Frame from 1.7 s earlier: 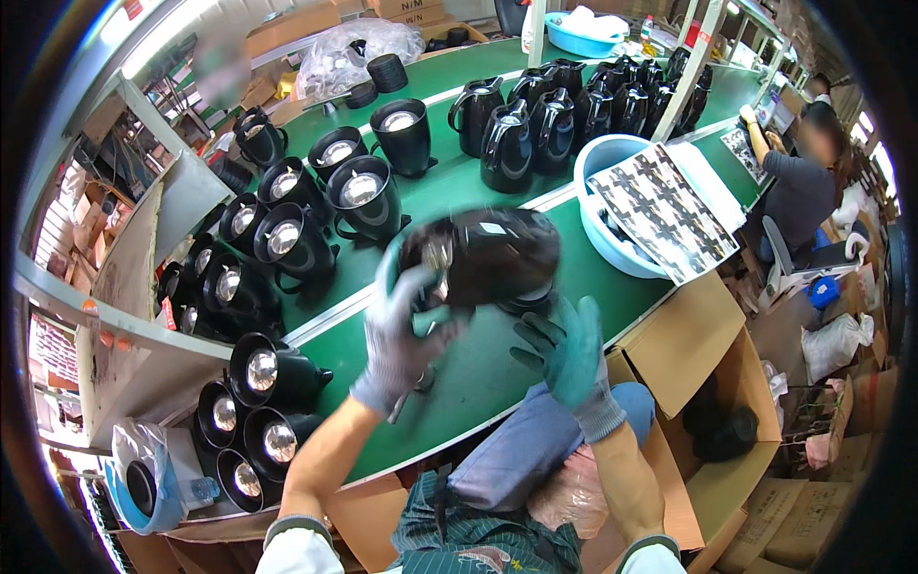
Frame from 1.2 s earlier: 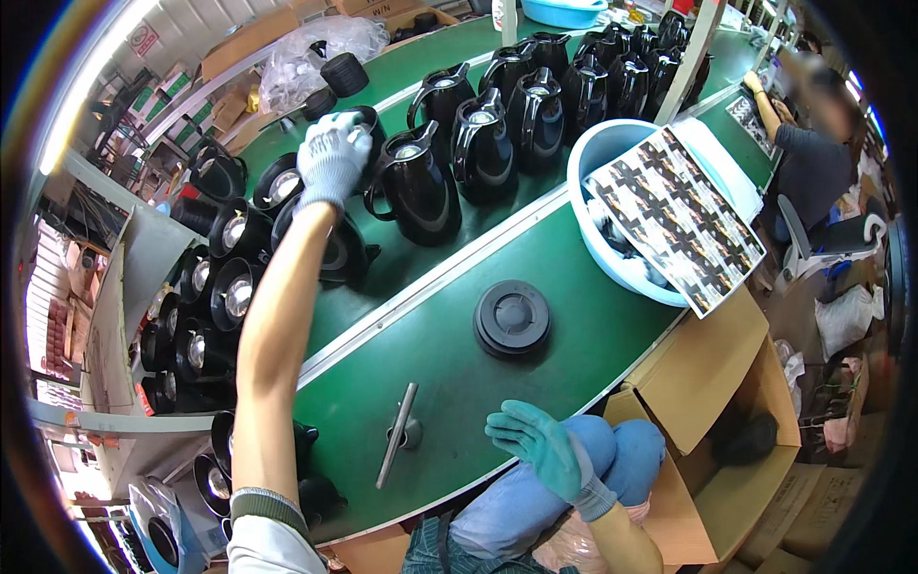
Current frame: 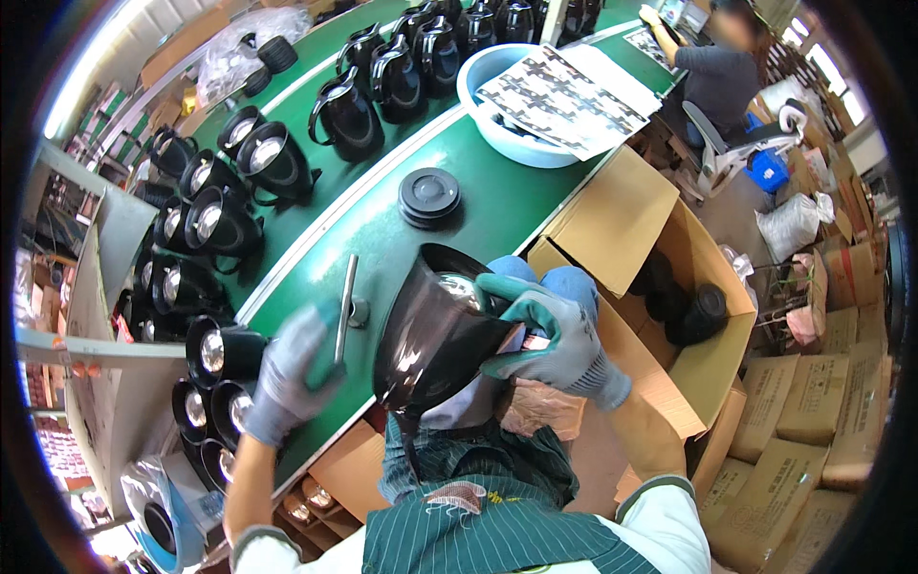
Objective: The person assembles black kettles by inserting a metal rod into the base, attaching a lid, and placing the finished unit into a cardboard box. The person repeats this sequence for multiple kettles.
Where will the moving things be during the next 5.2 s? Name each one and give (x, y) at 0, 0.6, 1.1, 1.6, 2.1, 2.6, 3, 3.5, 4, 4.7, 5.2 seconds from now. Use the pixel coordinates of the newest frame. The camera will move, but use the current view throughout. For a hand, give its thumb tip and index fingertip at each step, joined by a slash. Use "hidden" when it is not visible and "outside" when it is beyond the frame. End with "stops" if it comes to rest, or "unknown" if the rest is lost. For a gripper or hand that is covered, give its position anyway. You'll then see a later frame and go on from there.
black kettle: (435, 333) (383, 344) (382, 347) (405, 351) (449, 340) (431, 358) (414, 342) (428, 337) (442, 342) (485, 407) (476, 414)
metal T-handle wrench: (349, 309) (349, 309) (349, 309) (349, 309) (349, 309) (349, 309) (349, 309) (349, 309) (349, 309) (336, 292) (521, 352)
round black base lid: (429, 192) (429, 190) (430, 263) (488, 337) (539, 317) (536, 348) (518, 336) (536, 335) (550, 349) (495, 376) (495, 394)
left hand: (343, 371)/(347, 315) (359, 348)/(363, 331) (376, 348)/(382, 333) (377, 346)/(386, 331) (388, 330)/(381, 308) (379, 334)/(383, 315) (356, 328)/(360, 313) (355, 319)/(361, 305) (381, 339)/(400, 314) (354, 313)/(324, 290) (498, 385)/(514, 337)
right hand: (488, 369)/(496, 317) (425, 228)/(448, 188) (427, 323)/(421, 206) (476, 425)/(487, 287) (542, 317)/(530, 257) (512, 388)/(519, 284) (526, 387)/(551, 298) (538, 400)/(564, 290) (547, 411)/(591, 294) (507, 413)/(500, 331) (595, 327)/(534, 297)

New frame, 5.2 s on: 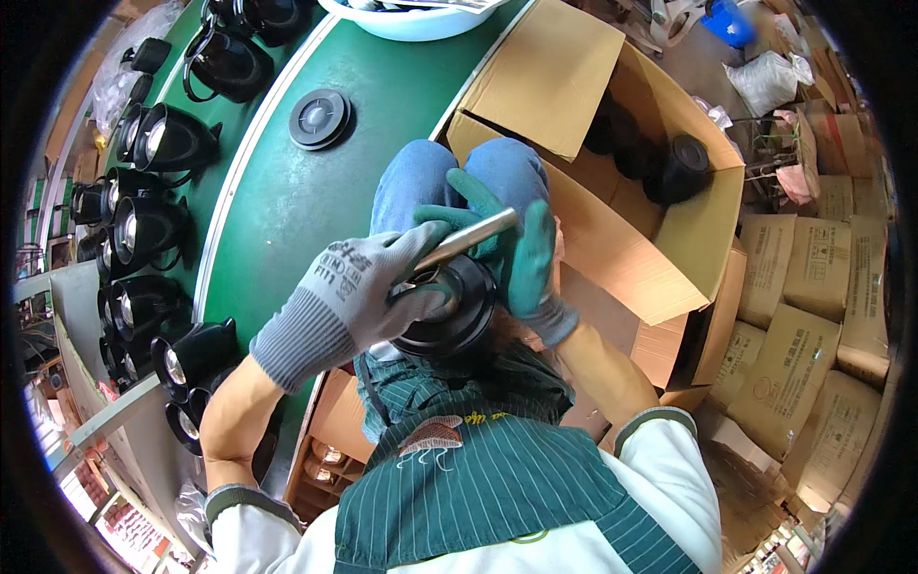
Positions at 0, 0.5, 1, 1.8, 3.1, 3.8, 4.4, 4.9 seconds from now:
black kettle: (448, 324) (455, 321) (455, 321) (455, 321) (475, 244) (263, 47) (241, 41) (241, 41)
black kettle: (175, 139) (175, 139) (175, 139) (175, 139) (175, 139) (175, 139) (184, 116) (259, 201)
metal T-handle wrench: (448, 251) (434, 281) (408, 258) (418, 261) (263, 257) stops
round black base lid: (445, 306) (439, 312) (439, 312) (439, 312) (515, 191) hidden hidden hidden
left hand: (433, 299)/(438, 232) (393, 230)/(418, 222) (542, 204)/(564, 194) (470, 291)/(400, 248) (305, 275)/(264, 249) (264, 51)/(232, 38) (191, 143)/(181, 126) (231, 290)/(182, 242)
right hand: (544, 195)/(461, 175) (512, 267)/(466, 264) (374, 424)/(397, 387) (474, 179)/(438, 190) (498, 287)/(517, 175) (282, 44)/(270, 68) (243, 79)/(251, 62) (333, 218)/(317, 166)

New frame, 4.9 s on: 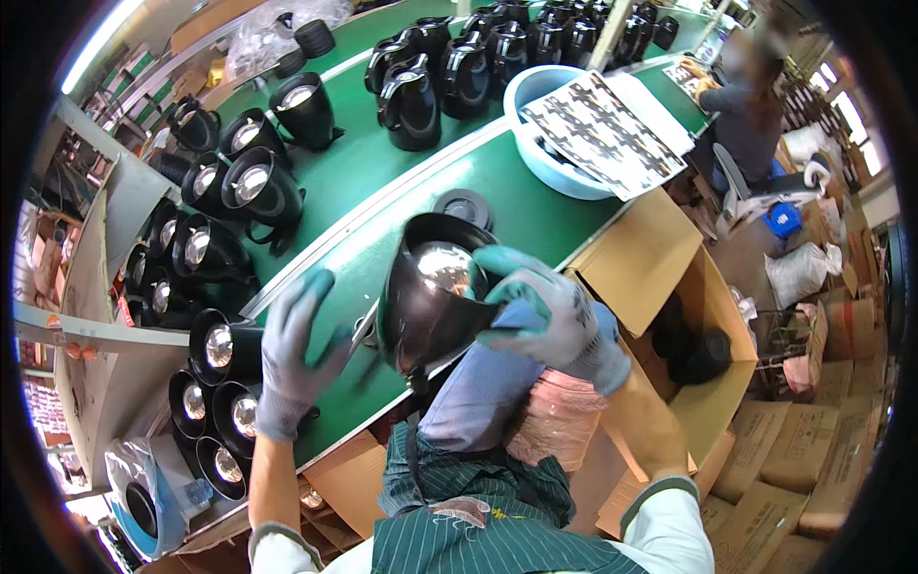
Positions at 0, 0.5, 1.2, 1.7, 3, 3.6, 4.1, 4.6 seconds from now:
black kettle: (435, 294) (386, 345) (391, 352) (433, 381) (481, 379) (483, 368) (498, 371) (522, 435)
round black base lid: (463, 211) (463, 211) (460, 306) (534, 380) (581, 388) (587, 369) (603, 380) (536, 405)
left hand: (347, 340)/(337, 279) (357, 348)/(358, 328) (384, 356)/(391, 342) (387, 359)/(393, 344) (427, 352)/(433, 332) (429, 348)/(435, 322) (444, 356)/(444, 326) (390, 337)/(367, 297)
right hand: (487, 337)/(495, 295) (466, 348)/(463, 329) (467, 368)/(459, 250) (522, 454)/(536, 319) (566, 437)/(586, 363) (573, 395)/(585, 320) (595, 416)/(615, 355) (547, 442)/(543, 375)

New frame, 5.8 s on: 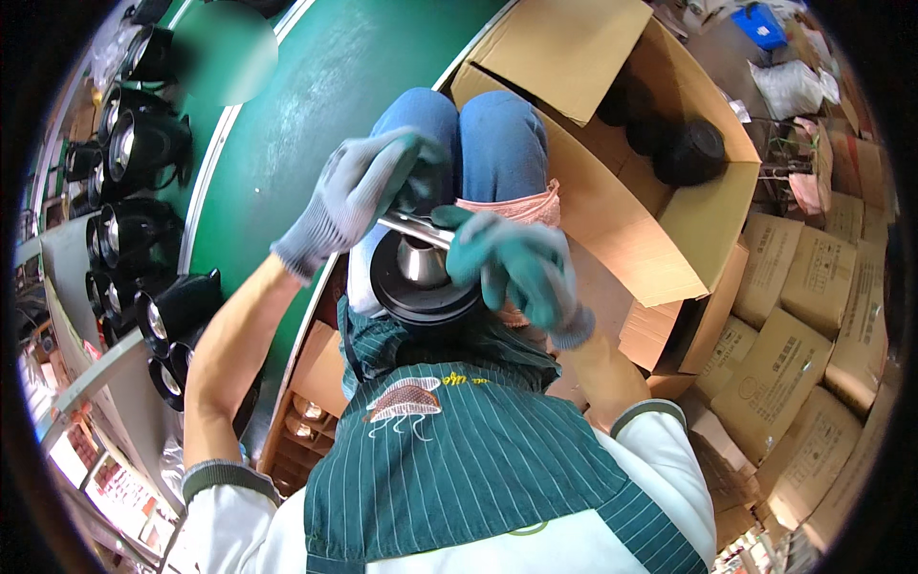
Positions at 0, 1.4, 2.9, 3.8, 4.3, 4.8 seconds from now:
black kettle: (430, 309) (430, 309) (430, 309) (448, 289) (448, 312) (456, 314)
metal T-handle wrench: (422, 238) (400, 244) (473, 283) (432, 254) (399, 207) (425, 222)
round black base lid: (426, 280) (426, 280) (426, 280) (447, 269) (447, 283) (455, 293)
left hand: (405, 179)/(420, 142) (442, 242)/(379, 212) (467, 313)/(512, 258) (447, 240)/(456, 150) (451, 237)/(379, 199) (466, 271)/(414, 211)
right hand: (492, 284)/(466, 269) (487, 174)/(433, 156) (446, 423)/(450, 402) (541, 240)/(500, 193) (503, 207)/(469, 166) (436, 138)/(426, 172)

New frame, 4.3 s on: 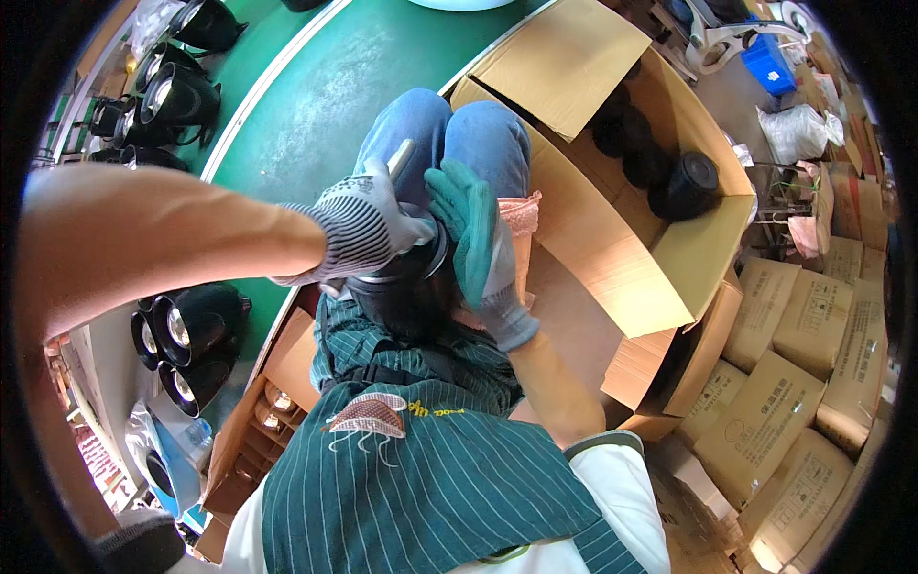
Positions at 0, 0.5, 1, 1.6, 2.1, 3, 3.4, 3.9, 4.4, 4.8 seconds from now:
black kettle: (409, 294) (408, 286) (408, 286) (393, 270) (333, 102) outside stops
metal T-handle wrench: (380, 194) (401, 210) (433, 242) (261, 168) (263, 175) stops
round black base lid: (406, 258) (406, 262) (406, 262) (398, 237) (393, 41) hidden hidden hidden hidden hidden
stack of black lids: (684, 185) (684, 185) (684, 185) (684, 185) (684, 185) (684, 185) (684, 185) (664, 178) (669, 181) (672, 202)
left hand: (423, 228)/(366, 189) (431, 258)/(393, 199) (407, 285)/(459, 218) (279, 183)/(255, 163) (314, 202)/(267, 154) outside (655, 149)/(671, 126) (683, 163)/(671, 144) (691, 163)/(676, 155) (696, 192)/(689, 169)
right hand: (470, 199)/(448, 164) (422, 137)/(411, 169) (521, 215)/(499, 231) (401, 312)/(417, 234) (437, 42)/(414, 48) (674, 297)/(668, 282) (681, 226)/(670, 216) (651, 217)/(640, 222) (659, 222)/(652, 214) (668, 227)/(664, 217)

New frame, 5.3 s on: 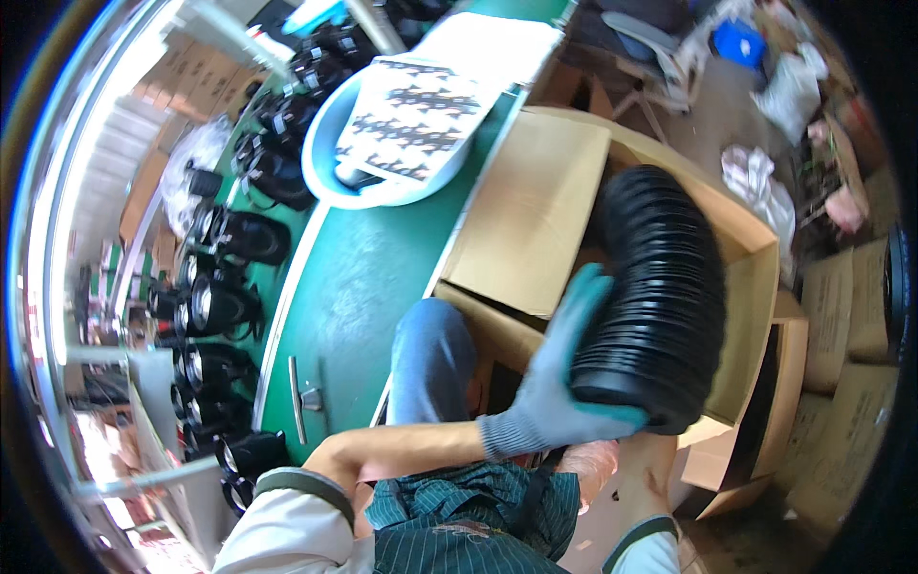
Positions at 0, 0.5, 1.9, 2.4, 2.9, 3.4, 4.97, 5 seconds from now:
black kettle: (250, 235) (250, 235) (229, 207) (133, 227) (320, 428) (340, 411) (377, 435) (375, 435)
stack of black lids: (653, 301) (327, 261) (298, 268) stops
left hand: (636, 421)/(597, 276) (271, 276)/(280, 266) (223, 221)/(215, 205) (114, 293)/(101, 273) (258, 495)/(214, 461) (297, 427)/(292, 407) (329, 443)/(306, 420) (324, 444)/(301, 421)
right hand: (650, 320)/(635, 305) (377, 229)/(361, 233) (249, 343)/(238, 260) (237, 425)/(172, 356) (336, 508)/(307, 476) (319, 480)/(305, 416) (362, 509)/(367, 407) (359, 502)/(370, 404)

